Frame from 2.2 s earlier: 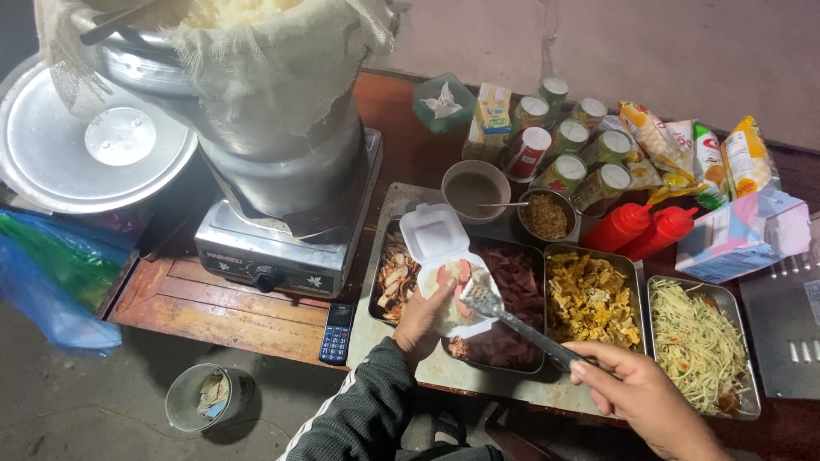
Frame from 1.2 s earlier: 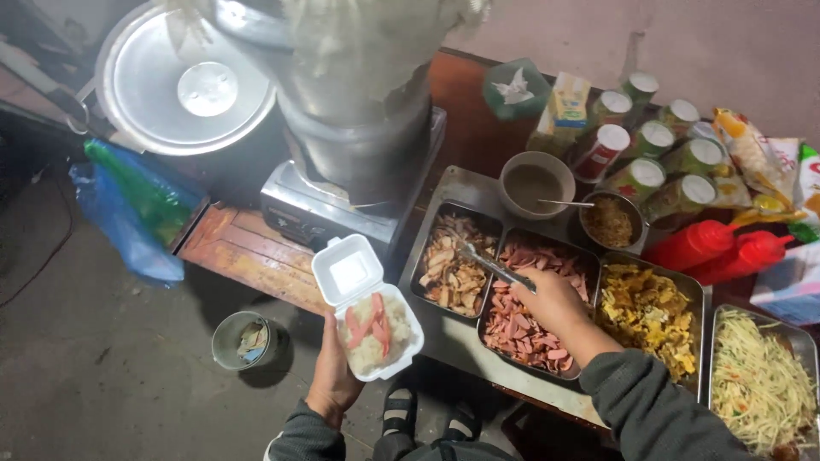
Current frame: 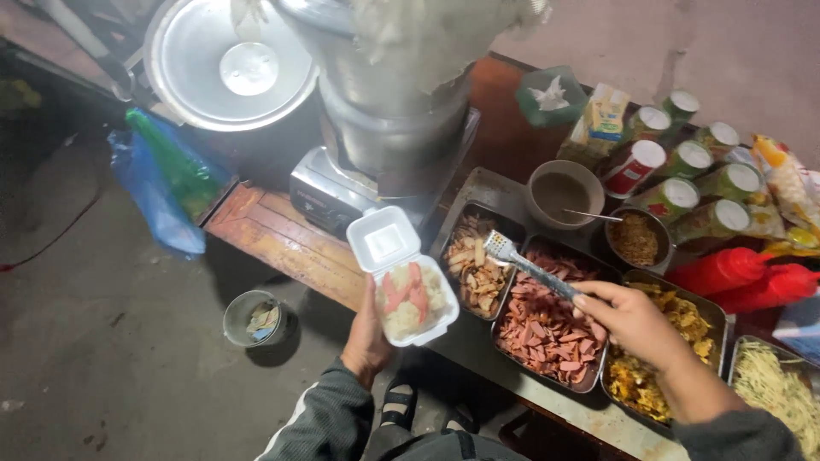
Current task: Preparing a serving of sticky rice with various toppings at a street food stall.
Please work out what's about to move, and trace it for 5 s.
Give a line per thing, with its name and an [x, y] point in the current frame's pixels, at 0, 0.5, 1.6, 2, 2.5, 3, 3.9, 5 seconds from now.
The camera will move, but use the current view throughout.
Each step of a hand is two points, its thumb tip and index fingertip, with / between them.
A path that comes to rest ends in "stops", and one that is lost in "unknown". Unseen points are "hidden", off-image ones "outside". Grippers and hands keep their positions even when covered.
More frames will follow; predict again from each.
white foam clamshell box: [402, 278] [416, 279] [419, 272] [396, 276] [391, 275] [399, 269] [374, 273] [392, 267]
metal serving tongs: [536, 271] [516, 274] [497, 299] [547, 282] [544, 282] [481, 309] [538, 301] [535, 301]
left hand: [369, 276]/[409, 269] [381, 274]/[426, 270] [393, 270]/[431, 267] [367, 270]/[410, 269] [359, 260]/[402, 268] [377, 266]/[411, 259] [348, 264]/[383, 264] [364, 266]/[402, 256]
right hand: [579, 305]/[565, 291] [565, 304]/[552, 286] [532, 323]/[520, 300] [573, 311]/[566, 294] [572, 315]/[568, 298] [516, 332]/[505, 308] [562, 331]/[557, 313] [574, 339]/[564, 314]

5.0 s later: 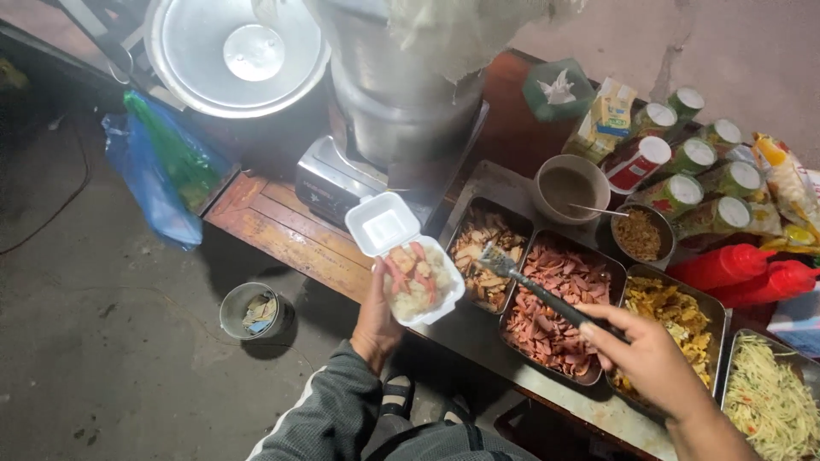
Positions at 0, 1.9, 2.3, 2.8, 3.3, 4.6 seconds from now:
white foam clamshell box: [405, 260] [543, 230] [593, 222] [605, 240] [593, 231] [558, 231]
metal serving tongs: [548, 296] hidden hidden [600, 359] [600, 359] hidden
red squeeze bottle: [720, 268] [712, 269] outside [802, 218] [763, 256] [701, 268]
left hand: [379, 259]/[413, 249] [518, 214]/[536, 238] [569, 204]/[596, 227] [576, 214]/[624, 233] [568, 204]/[620, 223] [537, 207]/[558, 223]
right hand: [588, 334]/[577, 310] [724, 278]/[728, 255] outside [746, 237]/[795, 210] [716, 267]/[765, 241] [706, 264]/[709, 257]

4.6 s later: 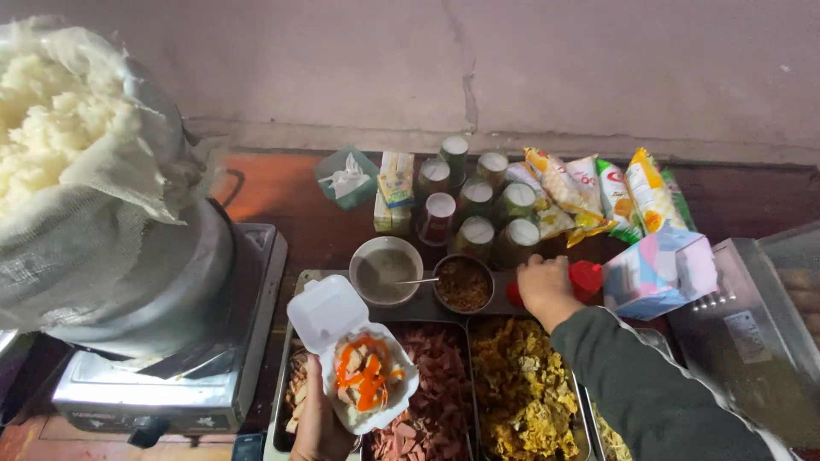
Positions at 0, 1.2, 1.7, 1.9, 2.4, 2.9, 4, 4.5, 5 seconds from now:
white foam clamshell box: [352, 356] [340, 343] [362, 330] [373, 325] [391, 329] [354, 368] [412, 400] [426, 382] [434, 388]
metal serving tongs: hidden [494, 302] [496, 292] [508, 292] [485, 338] [564, 406] [568, 403] [535, 436] [541, 419]
left hand: [311, 351]/[356, 340] [300, 343]/[348, 327] [324, 329]/[365, 312] [333, 318]/[379, 310] [353, 328]/[402, 313] [315, 369]/[367, 358] [374, 392]/[427, 391] [408, 380]/[441, 369] [409, 385]/[446, 374]
right hand: [528, 285]/[529, 275] [514, 314]/[522, 303] [515, 301]/[516, 301] [529, 307]/[529, 298] [522, 380]/[510, 349] [581, 441]/[586, 416] outside/[607, 447] outside/[558, 460] outside/[575, 446]

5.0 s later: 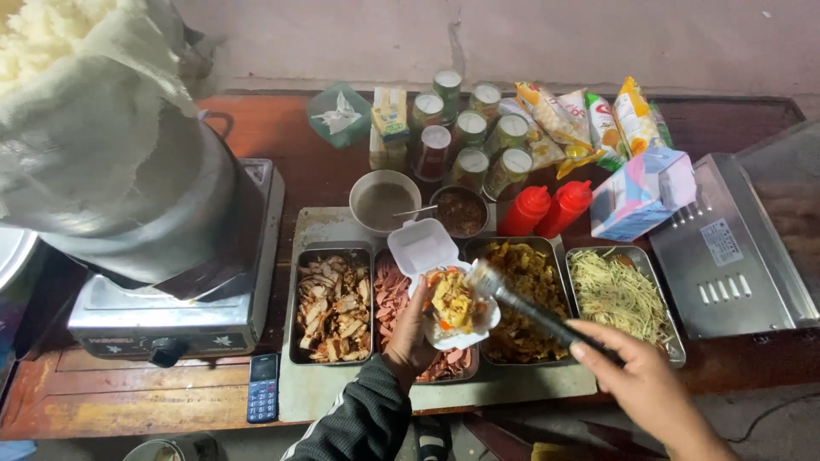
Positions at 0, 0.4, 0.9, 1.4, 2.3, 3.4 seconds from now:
white foam clamshell box: [443, 286] [413, 289] [416, 287] [430, 286] [398, 289] outside
metal serving tongs: [538, 315] [549, 325] [569, 304] [521, 315] [533, 321] hidden
left hand: [421, 279]/[452, 278] [391, 285]/[424, 278] [394, 283]/[423, 278] [411, 280]/[439, 279] [351, 284]/[406, 270] outside
right hand: [582, 354]/[571, 323] [569, 349]/[572, 331] [603, 338]/[599, 317] [563, 348]/[549, 323] [527, 335]/[538, 292] outside

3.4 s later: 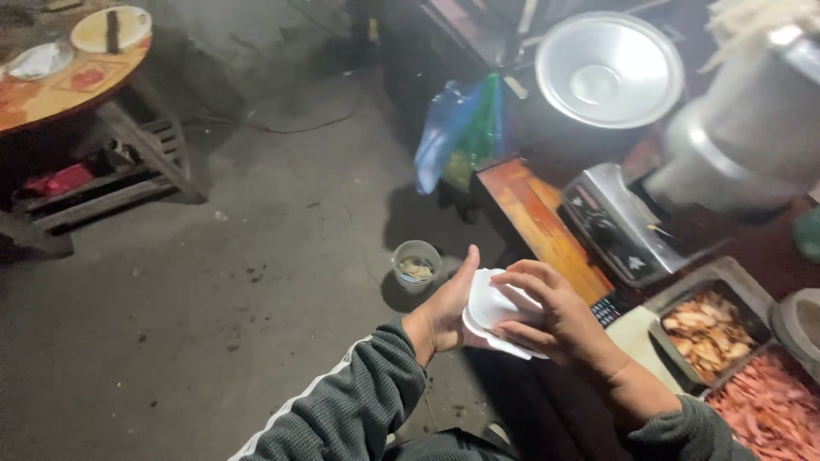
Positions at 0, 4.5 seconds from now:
left hand: [470, 252]/[521, 293] [610, 348]/[617, 363]
right hand: [498, 334]/[495, 281] outside

